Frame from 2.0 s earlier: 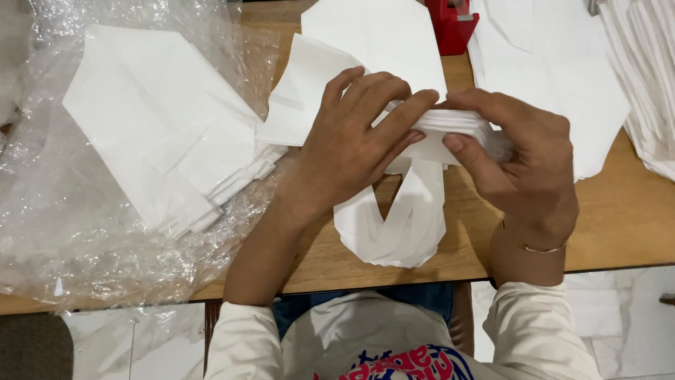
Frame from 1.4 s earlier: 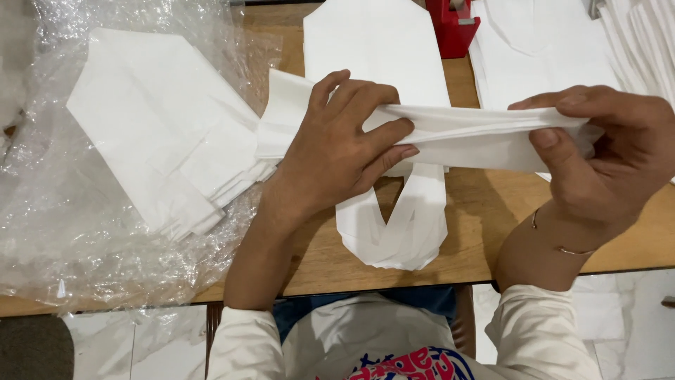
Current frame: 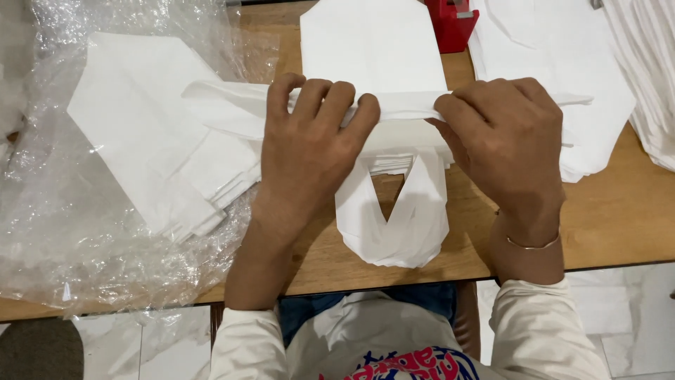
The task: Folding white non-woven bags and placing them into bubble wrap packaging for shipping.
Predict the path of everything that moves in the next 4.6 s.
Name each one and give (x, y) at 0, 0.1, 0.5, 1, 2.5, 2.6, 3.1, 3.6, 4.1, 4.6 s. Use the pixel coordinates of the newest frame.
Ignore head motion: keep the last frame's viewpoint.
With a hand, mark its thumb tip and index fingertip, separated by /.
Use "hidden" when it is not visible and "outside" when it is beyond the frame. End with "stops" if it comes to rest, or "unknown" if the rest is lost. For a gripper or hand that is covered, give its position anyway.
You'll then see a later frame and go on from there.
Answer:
white non-woven bag: (390, 108) (399, 109) (384, 106) (362, 104) (261, 271) (245, 264) (160, 182) (169, 182) (158, 167) (155, 145)
left hand: (344, 94)/(362, 104) (362, 100)/(377, 107) (344, 102)/(335, 99) (318, 83)/(303, 94) (181, 163)/(175, 178) (189, 169)/(178, 181) (295, 255)/(285, 245) (265, 246)/(251, 213) (240, 210)/(218, 189) (226, 193)/(210, 177)
right hand: (429, 103)/(448, 114) (437, 100)/(445, 120) (446, 108)/(482, 106) (444, 104)/(469, 108) (329, 261)/(296, 226) (300, 244)/(257, 208) (154, 176)/(179, 136) (249, 204)/(233, 173) (266, 216)/(249, 185) (299, 169)/(269, 151)

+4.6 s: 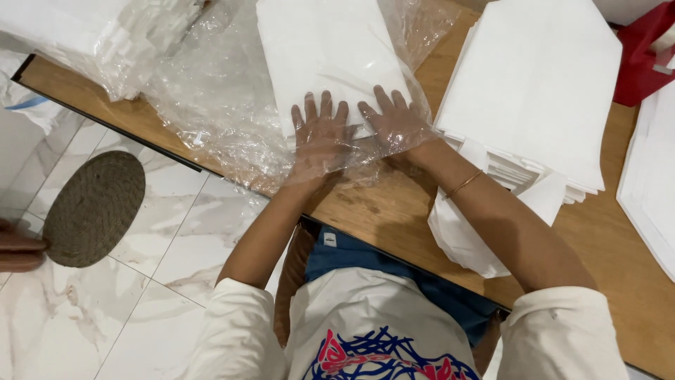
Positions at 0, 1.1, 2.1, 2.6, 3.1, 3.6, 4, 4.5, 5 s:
white non-woven bag: (329, 55) (319, 54) (369, 45) stops
white non-woven bag: (533, 87) (533, 87) (533, 87) (529, 94) (552, 98) (572, 120) (572, 119) (580, 116) (588, 113)
left hand: (357, 125)/(346, 106) (354, 139)/(329, 101) (503, 139)/(490, 118) (448, 138)/(468, 126) (533, 73)/(543, 64) (576, 43)/(604, 26) (554, 47)/(578, 44) (581, 76)/(593, 47) (574, 85)/(583, 65)
right hand: (414, 139)/(392, 112) (376, 144)/(385, 96) (573, 176)/(586, 148) (570, 189)/(586, 158) outside outside outside outside outside

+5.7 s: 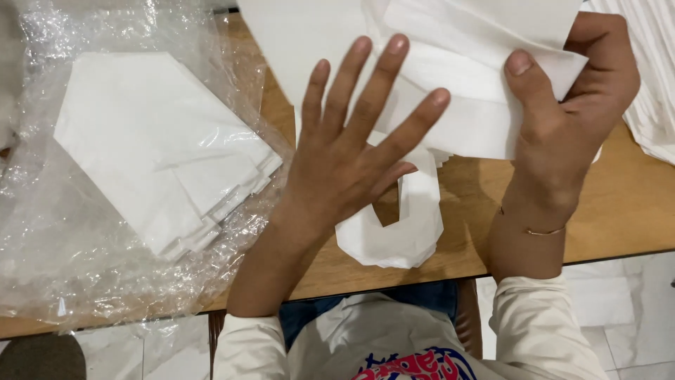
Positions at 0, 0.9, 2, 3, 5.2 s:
white non-woven bag: (427, 58) (416, 96) (451, 113) (358, 106) (177, 183)
left hand: (421, 156)/(438, 93) (417, 158)/(417, 120) (352, 101)/(332, 93) (303, 86)/(329, 102) (277, 281)/(270, 270)
right hand: (513, 53)/(549, 41) (506, 64)/(526, 9) (591, 91)/(617, 83) (416, 99)/(418, 102) (170, 205)/(185, 151)

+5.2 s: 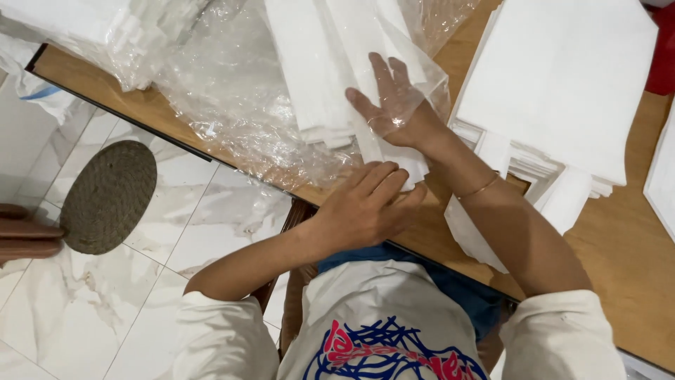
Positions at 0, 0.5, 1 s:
white non-woven bag: (374, 74) (359, 83) (353, 56)
left hand: (410, 202)/(419, 187) (353, 178)/(365, 158) (338, 159)/(354, 123)
right hand: (351, 91)/(377, 54) (385, 200)/(386, 148) (378, 142)/(362, 109)

